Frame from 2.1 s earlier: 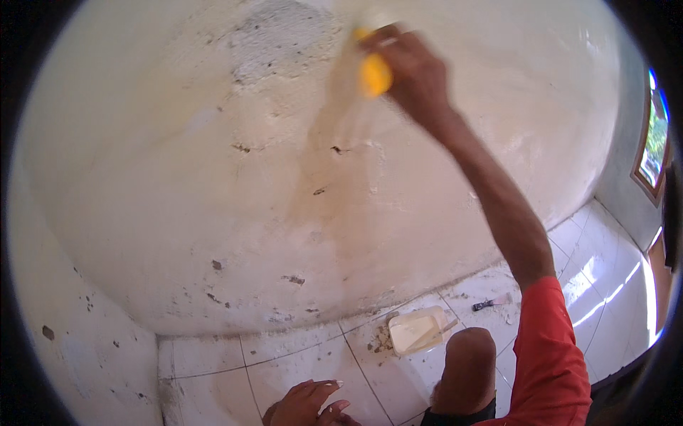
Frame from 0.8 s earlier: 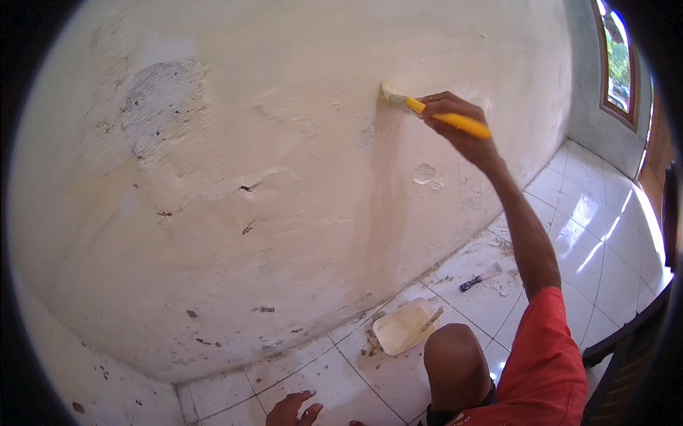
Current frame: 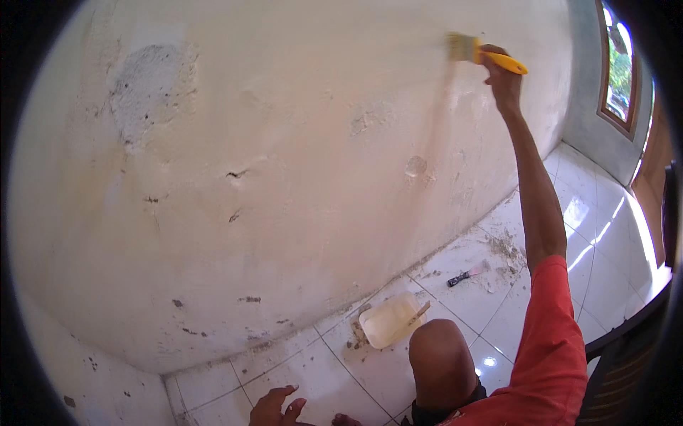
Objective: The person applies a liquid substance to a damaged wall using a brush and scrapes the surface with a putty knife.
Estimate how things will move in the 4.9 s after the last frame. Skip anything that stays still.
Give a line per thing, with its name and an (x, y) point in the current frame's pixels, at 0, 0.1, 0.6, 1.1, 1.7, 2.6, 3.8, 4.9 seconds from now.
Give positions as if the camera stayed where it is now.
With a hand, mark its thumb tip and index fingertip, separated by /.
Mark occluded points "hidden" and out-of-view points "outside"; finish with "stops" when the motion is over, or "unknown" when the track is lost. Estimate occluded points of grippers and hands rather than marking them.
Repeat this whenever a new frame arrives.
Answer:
yellow-handled paintbrush: (487, 54) (486, 60) (424, 124) (330, 220) (293, 153) (324, 183) (276, 213) (385, 311)
left hand: (299, 402)/(291, 392) (297, 403)/(289, 391) (300, 407)/(292, 395) (311, 412)/(299, 396) (313, 417)/(302, 402) (313, 421)/(302, 405) (308, 424)/(296, 409) outside/(293, 417)
right hand: (482, 54)/(481, 49) (476, 63)/(477, 54) (421, 130)/(420, 122) (335, 228)/(326, 224) (297, 161)/(286, 156) (337, 190)/(320, 194) (277, 229)/(266, 228) (384, 316)/(383, 309)

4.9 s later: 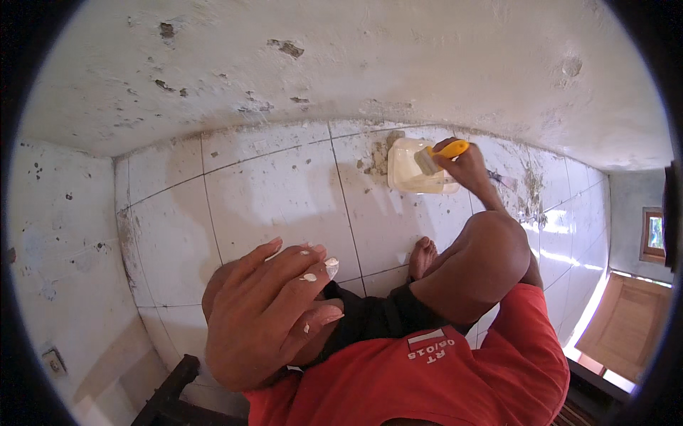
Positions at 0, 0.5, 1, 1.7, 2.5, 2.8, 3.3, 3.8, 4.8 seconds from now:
yellow-handled paintbrush: (440, 153) (443, 162) (500, 74) outside outside (335, 33) (322, 48) (340, 64) (442, 149)
left hand: (332, 308)/(321, 271) (336, 286)/(332, 248) (329, 265)/(323, 226) (315, 278)/(309, 240) (322, 289)/(315, 252) (330, 281)/(322, 241) (323, 282)/(314, 243) (324, 281)/(315, 242) (327, 297)/(315, 257)
right hand: (436, 159)/(438, 150) (443, 164)/(443, 160) (499, 85)/(502, 69) outside outside (352, 53)/(337, 29) (344, 68)/(328, 49) (351, 82)/(339, 63) (439, 153)/(437, 146)

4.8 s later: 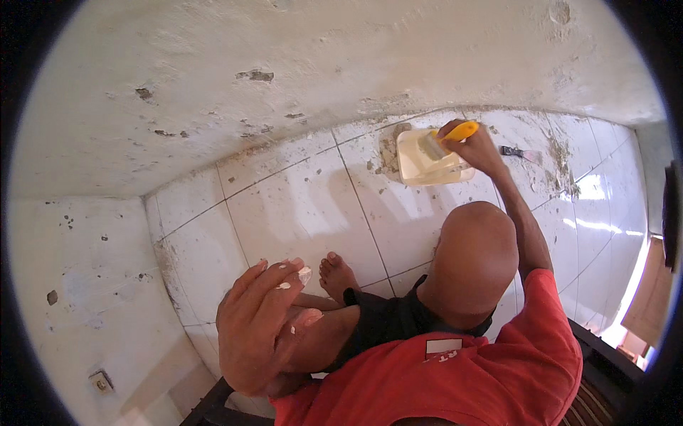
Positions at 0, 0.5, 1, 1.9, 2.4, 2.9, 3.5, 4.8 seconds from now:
yellow-handled paintbrush: (448, 136) (437, 150) (460, 133) (372, 85) (310, 116) (360, 115) (358, 119) (336, 125)
left hand: (316, 313)/(299, 277) (319, 306)/(301, 275) (329, 310)/(313, 277) (324, 331)/(304, 298) (323, 326)/(305, 291) (323, 335)/(301, 302) (326, 327)/(305, 295) (305, 334)/(283, 304)
right hand: (446, 142)/(443, 135) (439, 154)/(436, 147) (466, 138)/(464, 127) (370, 103)/(359, 93) (329, 123)/(312, 113) (367, 134)/(351, 126) (369, 129)/(357, 122) (337, 153)/(342, 126)

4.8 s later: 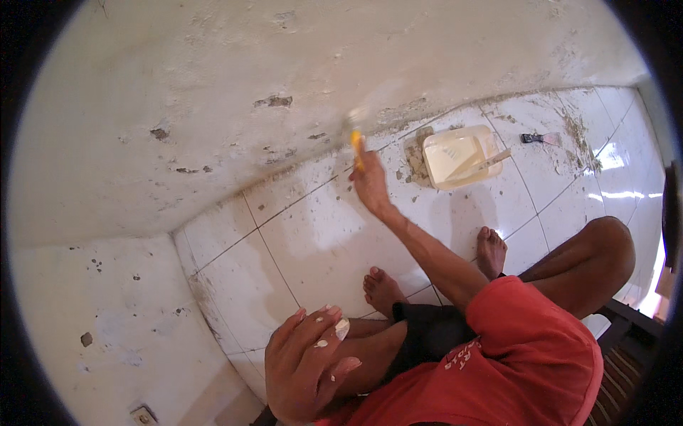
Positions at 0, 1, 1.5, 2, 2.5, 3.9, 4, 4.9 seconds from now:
yellow-handled paintbrush: (356, 141) (464, 95) (459, 98) (423, 106) (400, 78) (455, 117) (439, 119) (421, 157)
left hand: (366, 358)/(339, 332) (350, 355)/(336, 328) (346, 353)/(333, 328) (346, 355)/(335, 329) (344, 350)/(333, 325) (342, 349)/(336, 323) (345, 350)/(340, 325) (356, 356)/(338, 326)
right hand: (362, 169)/(363, 141) (447, 124)/(457, 101) (452, 123)/(459, 102) (425, 132)/(430, 109) (416, 118)/(414, 86) (442, 128)/(440, 122) (432, 130)/(431, 128) (439, 172)/(435, 155)

